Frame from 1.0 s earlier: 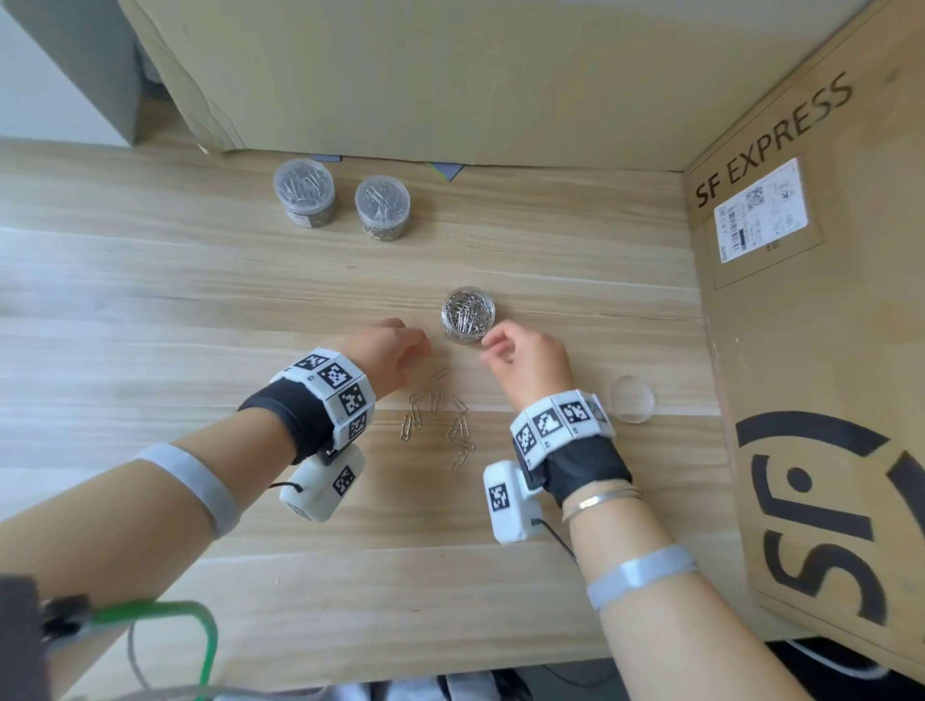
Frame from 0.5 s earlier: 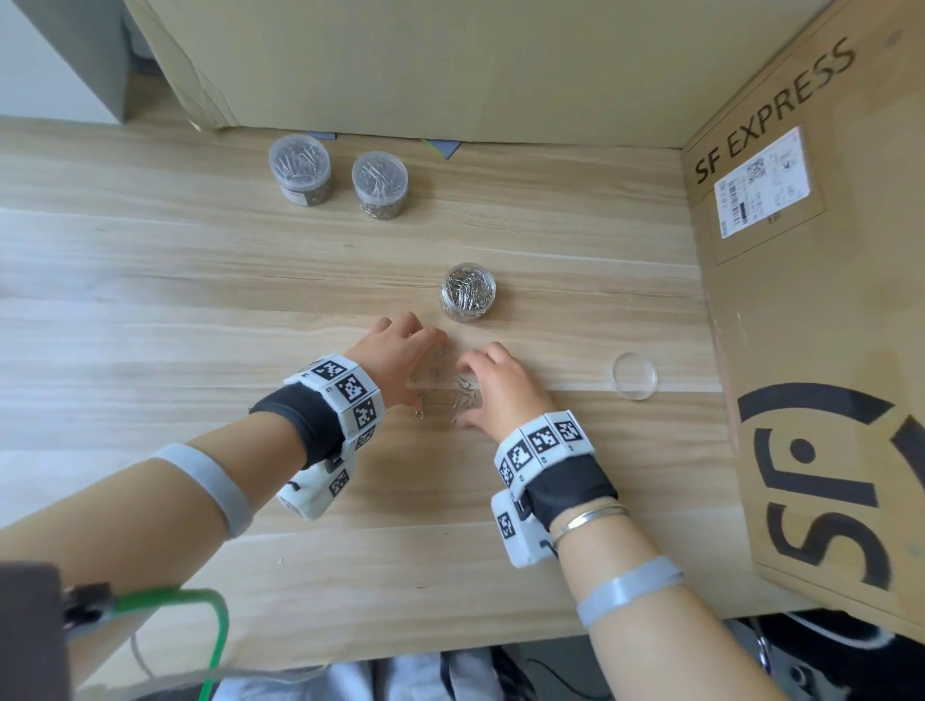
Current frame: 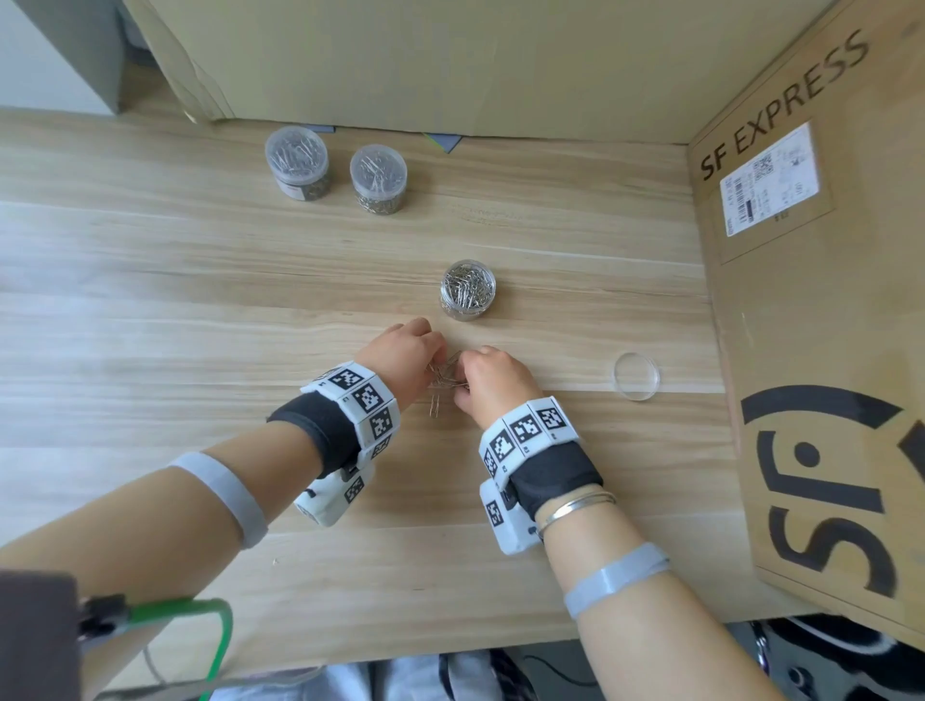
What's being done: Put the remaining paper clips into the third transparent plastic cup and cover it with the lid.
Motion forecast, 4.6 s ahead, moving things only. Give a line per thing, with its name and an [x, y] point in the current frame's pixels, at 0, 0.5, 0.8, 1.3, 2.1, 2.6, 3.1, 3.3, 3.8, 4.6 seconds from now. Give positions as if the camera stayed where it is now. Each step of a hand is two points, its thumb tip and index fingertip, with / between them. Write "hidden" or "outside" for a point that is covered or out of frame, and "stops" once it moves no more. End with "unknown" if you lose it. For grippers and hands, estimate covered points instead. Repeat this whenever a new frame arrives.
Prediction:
small bunch of metal paper clips: [452, 377] [457, 363] [492, 296] hidden hidden hidden hidden hidden hidden hidden
couple of silver paper clips: hidden hidden [455, 361] [455, 361] [455, 361] [457, 365] [464, 370] [466, 373] [470, 380] [472, 380]
left hand: [434, 366]/[441, 353] [431, 365]/[434, 358] [429, 359]/[431, 351] [450, 291]/[450, 285] [427, 325]/[429, 317] [418, 347]/[420, 349] [430, 332]/[433, 334] [458, 282]/[461, 279] [449, 300]/[454, 294] [441, 397]/[450, 399]
right hand: [457, 385]/[460, 370] [468, 380]/[465, 373] [483, 300]/[483, 297] [497, 282]/[501, 274] [464, 363]/[458, 340] [455, 368]/[463, 356] [460, 370]/[466, 365] [466, 367]/[471, 369] [472, 376]/[475, 372] [480, 384]/[472, 376]

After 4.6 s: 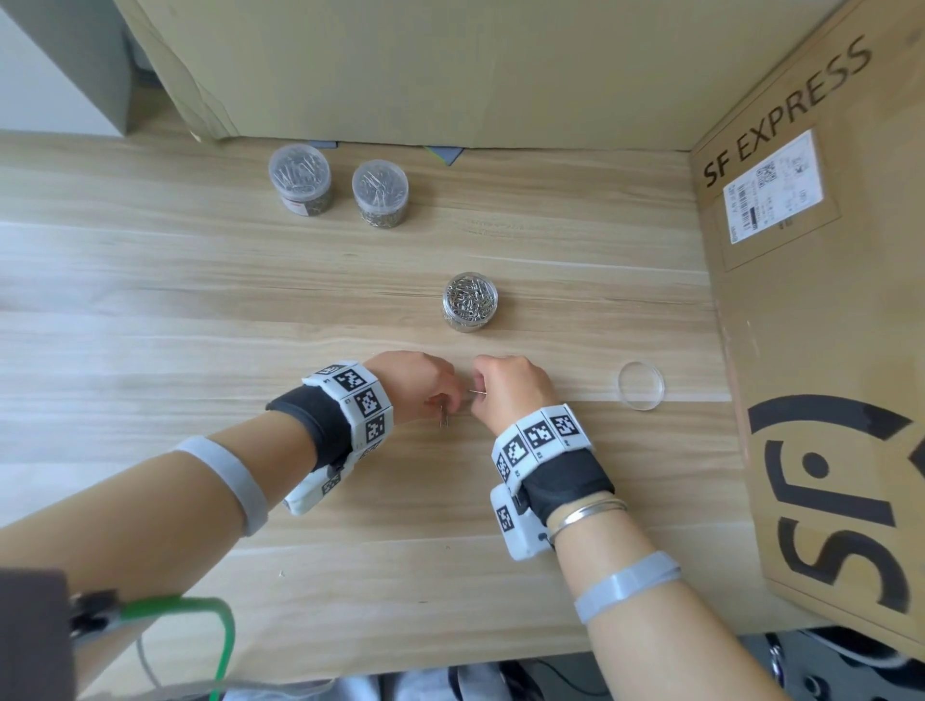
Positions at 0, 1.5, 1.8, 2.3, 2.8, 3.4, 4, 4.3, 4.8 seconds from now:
transparent plastic cup of paper clips: [470, 301] [470, 301] [471, 301] [482, 317] [480, 315] [472, 302] [471, 304] [470, 300] [461, 292]
round clear plastic lid: [640, 386] hidden hidden [632, 377] [551, 297] [488, 292] [475, 293] [471, 288] [461, 281]
left hand: [444, 410]/[453, 410] [484, 323]/[464, 258] [470, 340]/[463, 263] [481, 349]/[475, 286] [481, 351]/[475, 285] [475, 334]/[467, 275] [466, 341]/[462, 266] [468, 338]/[461, 264] [458, 326]/[453, 254]
right hand: [484, 395]/[475, 388] [569, 340]/[576, 320] [591, 383]/[611, 336] [619, 398]/[630, 352] [525, 307]/[556, 282] [468, 327]/[482, 274] [468, 334]/[462, 266] [444, 299]/[505, 286] [448, 313]/[479, 258]

